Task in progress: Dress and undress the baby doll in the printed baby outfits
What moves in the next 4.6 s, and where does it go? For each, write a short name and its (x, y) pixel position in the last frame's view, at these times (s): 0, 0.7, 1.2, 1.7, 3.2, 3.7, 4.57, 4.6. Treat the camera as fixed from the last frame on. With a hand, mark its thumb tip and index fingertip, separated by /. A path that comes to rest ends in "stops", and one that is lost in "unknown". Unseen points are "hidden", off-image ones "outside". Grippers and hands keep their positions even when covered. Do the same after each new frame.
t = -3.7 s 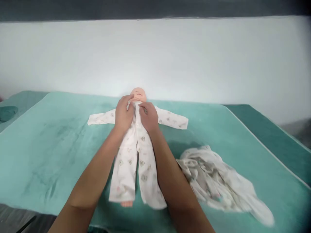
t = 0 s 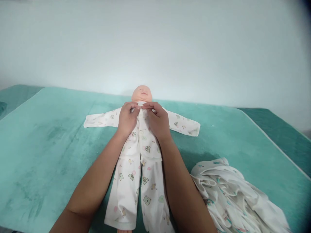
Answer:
white baby shirt with green and pink bear print: (142, 131) (142, 132) (143, 132) (142, 134) (142, 137) (139, 135) (114, 128) (115, 128)
left hand: (138, 107)/(139, 109) (140, 115)/(140, 119) (142, 112)/(144, 116) (136, 129)/(136, 134) (142, 132)/(139, 130) (140, 128)/(135, 131) (101, 117)/(104, 115) (106, 116)/(108, 113)
right hand: (150, 110)/(144, 107) (146, 115)/(145, 117) (147, 112)/(148, 117) (142, 129)/(153, 136) (141, 119)/(146, 126) (164, 118)/(166, 121) (162, 110)/(161, 105) (158, 110)/(156, 104)

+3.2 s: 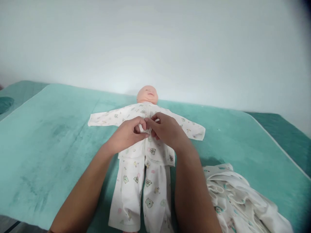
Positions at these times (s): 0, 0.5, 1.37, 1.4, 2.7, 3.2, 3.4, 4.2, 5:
baby doll: (147, 132) (147, 132) (147, 132) (147, 132) (142, 133) (144, 130) (153, 128) (145, 132) (146, 129)
white baby shirt with green and pink bear print: (147, 138) (144, 137) (117, 128) (118, 128) (172, 123) (175, 126) (124, 132) (176, 124) (192, 131)
left hand: (147, 134)/(144, 132) (145, 129)/(140, 132) (105, 116)/(108, 114) (110, 115)/(112, 113) (117, 112)/(119, 111) (115, 111)/(118, 109) (113, 112)/(118, 110) (115, 115)/(118, 110) (126, 116)/(132, 107)
right hand: (147, 120)/(151, 128) (170, 120)/(172, 124) (169, 112)/(167, 106) (164, 112)/(162, 105) (126, 116)/(127, 114) (139, 111)/(135, 110) (147, 108)/(144, 104) (135, 110)/(131, 106) (167, 121)/(166, 112)

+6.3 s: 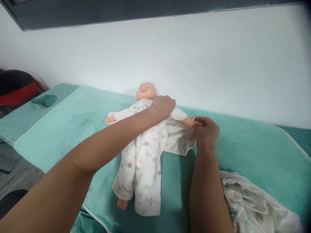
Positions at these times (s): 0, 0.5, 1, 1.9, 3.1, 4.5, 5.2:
baby doll: (145, 122) (146, 129) stops
white baby shirt with green and pink bear print: (179, 137) (179, 144) stops
white baby pants with green and pink bear print: (141, 154) (141, 154) (141, 151) (139, 167) (136, 175) outside hidden
left hand: (163, 111)/(168, 106) (169, 119)/(171, 115) (149, 119)/(146, 113) (139, 130)/(135, 129) (131, 165)/(127, 149) outside unknown
right hand: (195, 125)/(193, 118) (198, 116)/(197, 112) (153, 124)/(157, 114) (159, 134)/(167, 145) (148, 169)/(155, 163) outside unknown

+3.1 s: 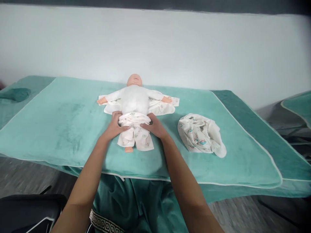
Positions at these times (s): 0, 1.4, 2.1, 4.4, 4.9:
baby doll: (135, 107) (135, 107) (135, 107) (135, 107) (131, 97)
white baby pants with green and pink bear print: (135, 131) (135, 187) hidden hidden (108, 140)
left hand: (129, 126)/(124, 118) (125, 168)/(130, 150) (134, 222)/(113, 193) unknown
right hand: (142, 125)/(146, 121) (151, 162)/(144, 153) (142, 231)/(167, 201) (140, 97)/(144, 94) (128, 78)/(133, 80)

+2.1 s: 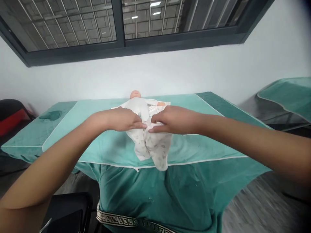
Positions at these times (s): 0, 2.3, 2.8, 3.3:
baby doll: (138, 108) (138, 108) (134, 105) (106, 109)
white baby pants with green and pink bear print: (152, 142) hidden (124, 134) (124, 134)
right hand: (150, 137)/(159, 131) (142, 104)/(144, 102) (132, 94)/(136, 95) (107, 97)/(110, 96)

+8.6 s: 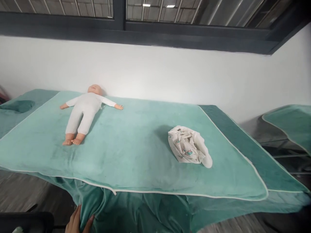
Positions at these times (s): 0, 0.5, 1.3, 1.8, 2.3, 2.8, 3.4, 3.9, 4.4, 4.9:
white baby shirt with teal print: (185, 143) (185, 143) (193, 133) (194, 122) (141, 156) (132, 155) (128, 147) (132, 138) (134, 132) (136, 133)

